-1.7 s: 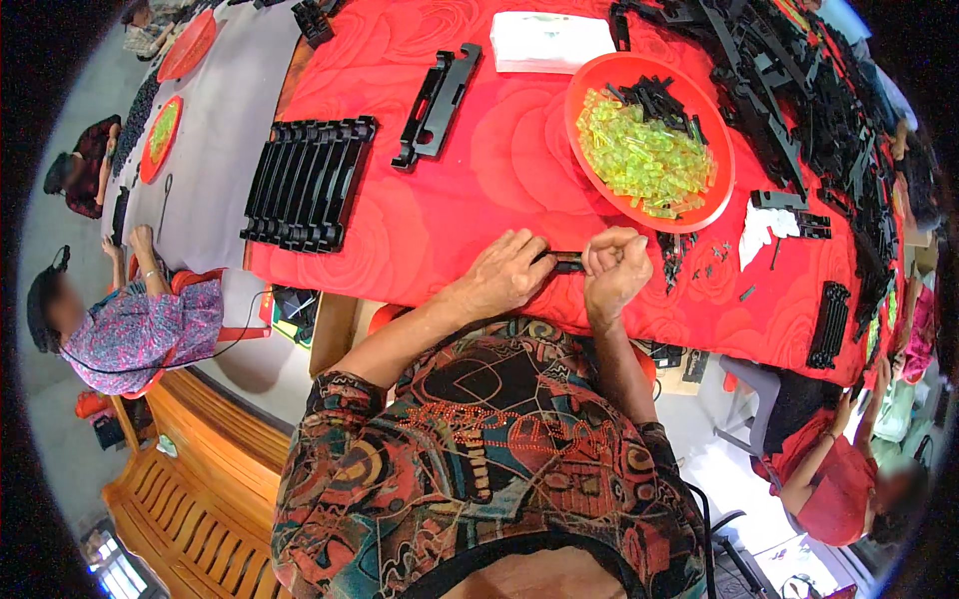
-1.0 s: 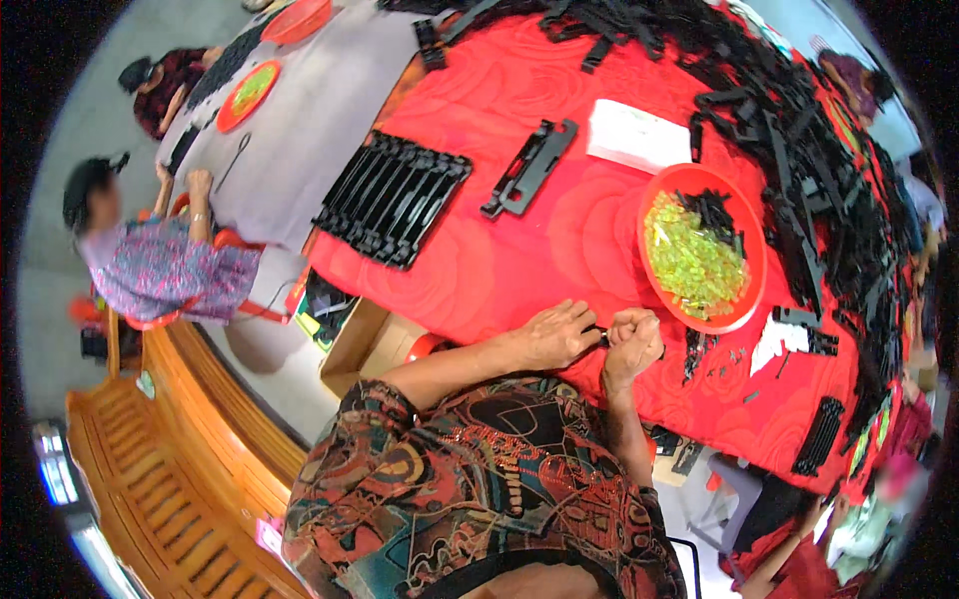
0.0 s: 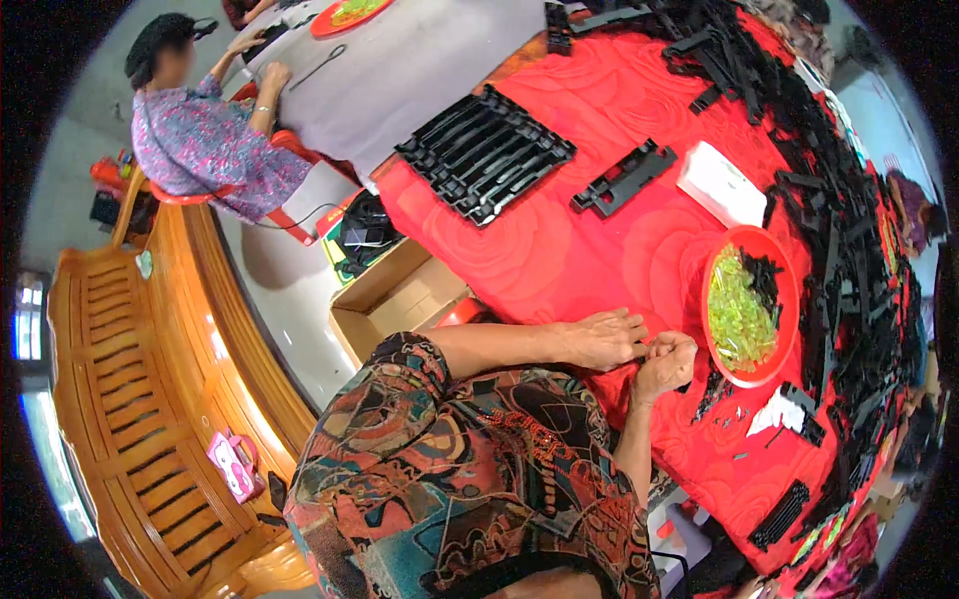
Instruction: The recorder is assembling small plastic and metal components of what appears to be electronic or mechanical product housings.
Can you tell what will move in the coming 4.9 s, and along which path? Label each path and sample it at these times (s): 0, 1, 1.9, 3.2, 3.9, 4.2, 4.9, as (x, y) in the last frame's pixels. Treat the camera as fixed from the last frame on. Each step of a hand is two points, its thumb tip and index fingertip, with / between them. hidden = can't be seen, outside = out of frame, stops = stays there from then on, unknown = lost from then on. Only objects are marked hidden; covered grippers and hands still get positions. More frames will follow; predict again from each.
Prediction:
small black insert: hidden hidden hidden hidden (680, 353) (675, 363) (651, 346)
left hand: (622, 357)/(635, 348) (672, 318)/(684, 315) (743, 263)/(748, 259) (750, 274)/(754, 271) (674, 348)/(679, 345) (655, 341)/(665, 329) (614, 338)/(632, 325)
right hand: (692, 341)/(662, 339) (690, 380)/(665, 365) (684, 373)/(663, 361) (684, 371)/(666, 362) (689, 363)/(685, 366) (689, 374)/(682, 379) (667, 354)/(662, 364)

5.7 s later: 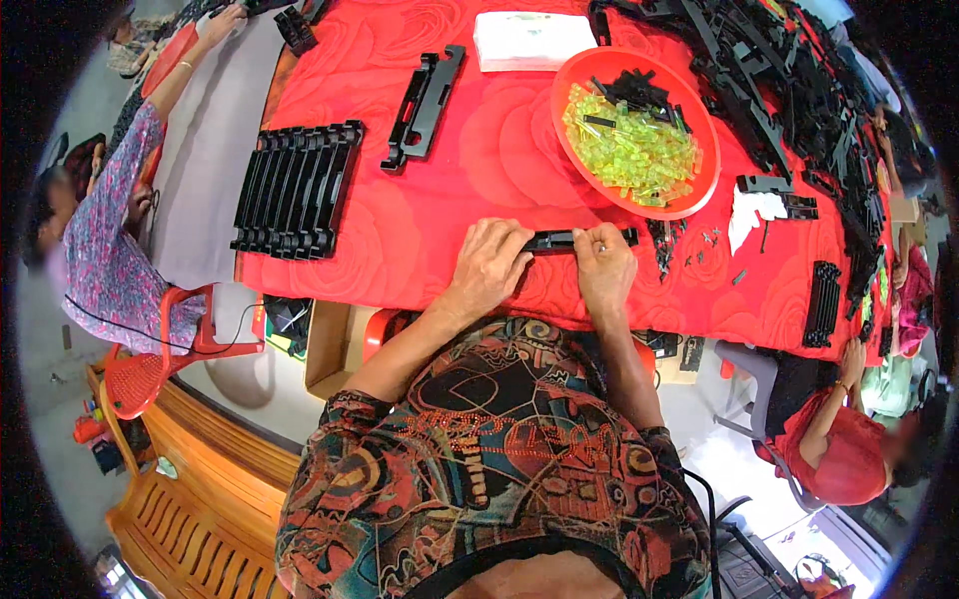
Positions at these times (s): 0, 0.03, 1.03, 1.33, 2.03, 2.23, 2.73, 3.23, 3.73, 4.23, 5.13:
long black plastic housing: (554, 241) (555, 241) (559, 240) (559, 240) (572, 238) stops
left hand: (524, 256)/(529, 233) (526, 257)/(532, 234) (534, 257)/(560, 239) (530, 257)/(560, 239) (535, 254)/(558, 238) (540, 253)/(556, 238) (549, 254)/(552, 247) (549, 257)/(550, 248) (549, 257)/(551, 248) (546, 254)/(552, 246) (551, 252)/(573, 237)
right hand: (578, 232)/(593, 246) (578, 232)/(592, 246) (574, 236)/(590, 246) (575, 236)/(589, 247) (644, 221)/(621, 229) (678, 227)/(644, 217) (640, 216)/(628, 199) (638, 215)/(628, 199) (634, 217)/(622, 205) (629, 215)/(617, 205) (639, 224)/(630, 211)

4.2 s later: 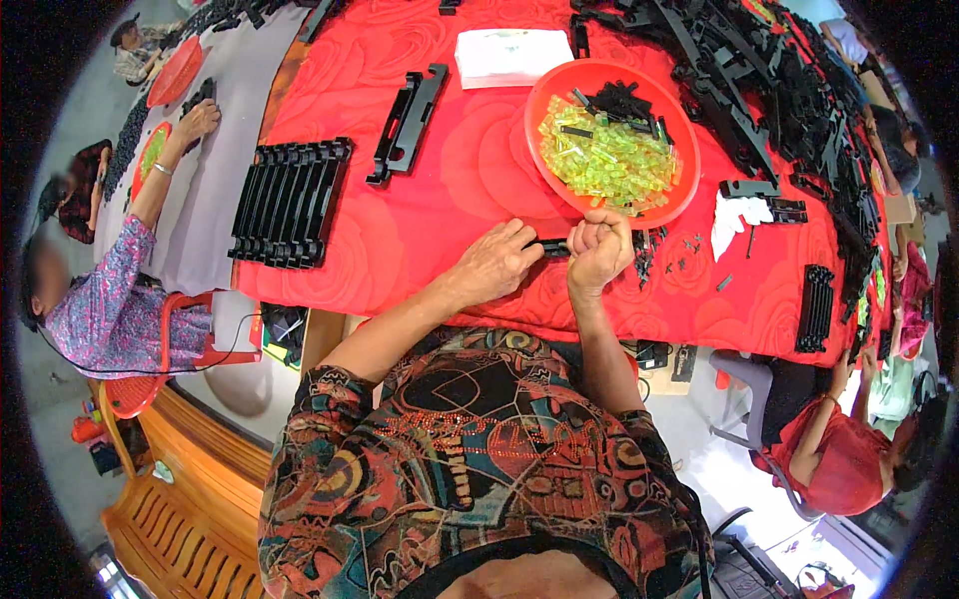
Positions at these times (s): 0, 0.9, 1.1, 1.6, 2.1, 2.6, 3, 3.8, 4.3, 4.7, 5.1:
left hand: (526, 265)/(532, 257) (530, 263)/(552, 247) (527, 262)/(551, 248) (527, 261)/(527, 254) (528, 264)/(524, 259) (535, 265)/(529, 253) (532, 264)/(528, 255) (538, 265)/(558, 235) (537, 265)/(552, 236) (537, 269)/(552, 243) (535, 266)/(555, 235)
right hand: (605, 224)/(592, 214) (615, 233)/(606, 220) (614, 234)/(605, 221) (620, 231)/(612, 218) (617, 224)/(609, 213) (608, 228)/(599, 214) (620, 222)/(611, 212) (618, 221)/(608, 210) (597, 223)/(587, 208) (592, 229)/(578, 218) (591, 223)/(578, 213)

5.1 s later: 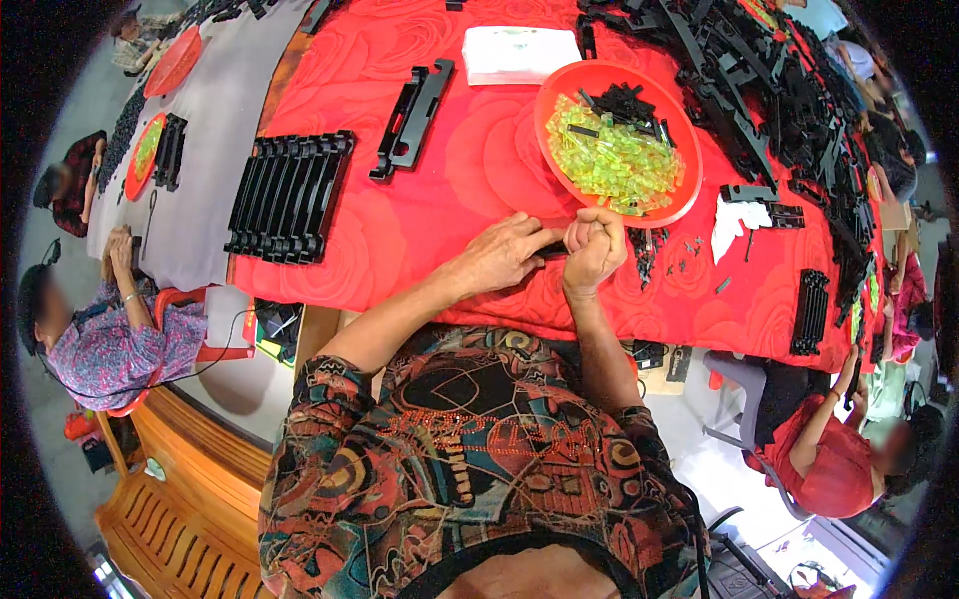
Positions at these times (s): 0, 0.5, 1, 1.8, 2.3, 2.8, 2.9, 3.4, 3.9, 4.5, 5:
long black plastic housing: (551, 247) (555, 244) (555, 244) (557, 266) stops
left hand: (537, 265)/(558, 235) (537, 261)/(545, 246) (535, 261)/(545, 245) (533, 279)/(545, 266) stops
right hand: (595, 224)/(583, 213) (657, 238)/(644, 230) (636, 234)/(625, 230) (632, 242)/(620, 233) (600, 237)/(586, 228) (620, 235)/(607, 225) (628, 236)/(616, 226) (623, 236)/(613, 225) (615, 235)/(605, 226) (622, 235)/(613, 225) (608, 231)/(597, 223)

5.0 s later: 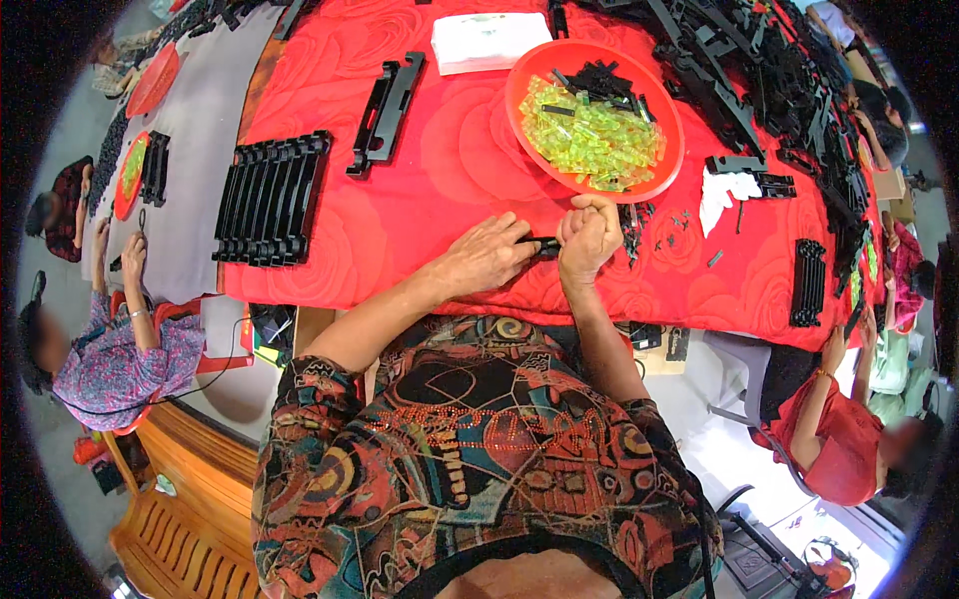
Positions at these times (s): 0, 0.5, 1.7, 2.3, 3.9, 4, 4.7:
long black plastic housing: (544, 247) (536, 245) (538, 244) (516, 257) stops
left hand: (523, 263)/(531, 249) (518, 259)/(514, 251) (513, 259)/(526, 243) (488, 272)/(495, 258) (496, 272)/(510, 257) stops
right hand: (591, 209)/(578, 201) (593, 208)/(583, 199) (620, 217)/(612, 205) (593, 238)/(589, 223) (565, 260)/(562, 250) stops

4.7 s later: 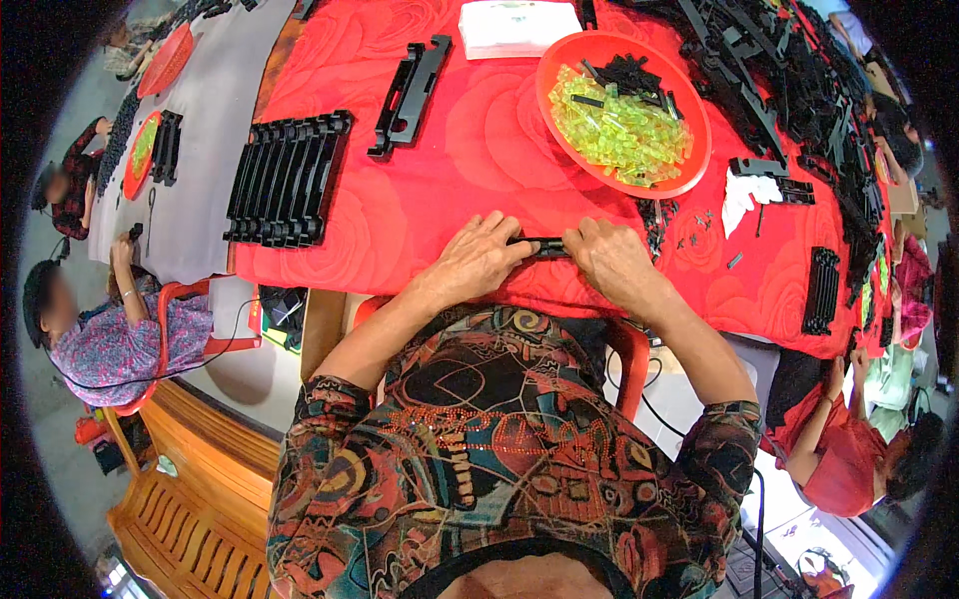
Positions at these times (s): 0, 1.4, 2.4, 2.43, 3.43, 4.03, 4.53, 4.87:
long black plastic housing: (544, 247) (540, 247) (236, 194) (234, 194) (233, 187) (238, 177) (225, 180) (229, 184)
thin metal tool: hidden (568, 243) (519, 284) (520, 284) (519, 275) (517, 275) (516, 279) (505, 275)
left hand: (518, 263)/(532, 249) (518, 260)/(536, 243) (253, 199)/(244, 195) (249, 198)/(240, 194) (251, 191)/(235, 173) (252, 189)/(237, 175) (243, 160)/(217, 149) (426, 199)/(428, 186)
right hand: (584, 254)/(583, 243) (577, 246)/(589, 248) (526, 292)/(528, 291) (527, 291)/(529, 291) (530, 281)/(534, 285) (528, 283)/(532, 288) (526, 286)/(526, 286) (527, 296)/(508, 281)

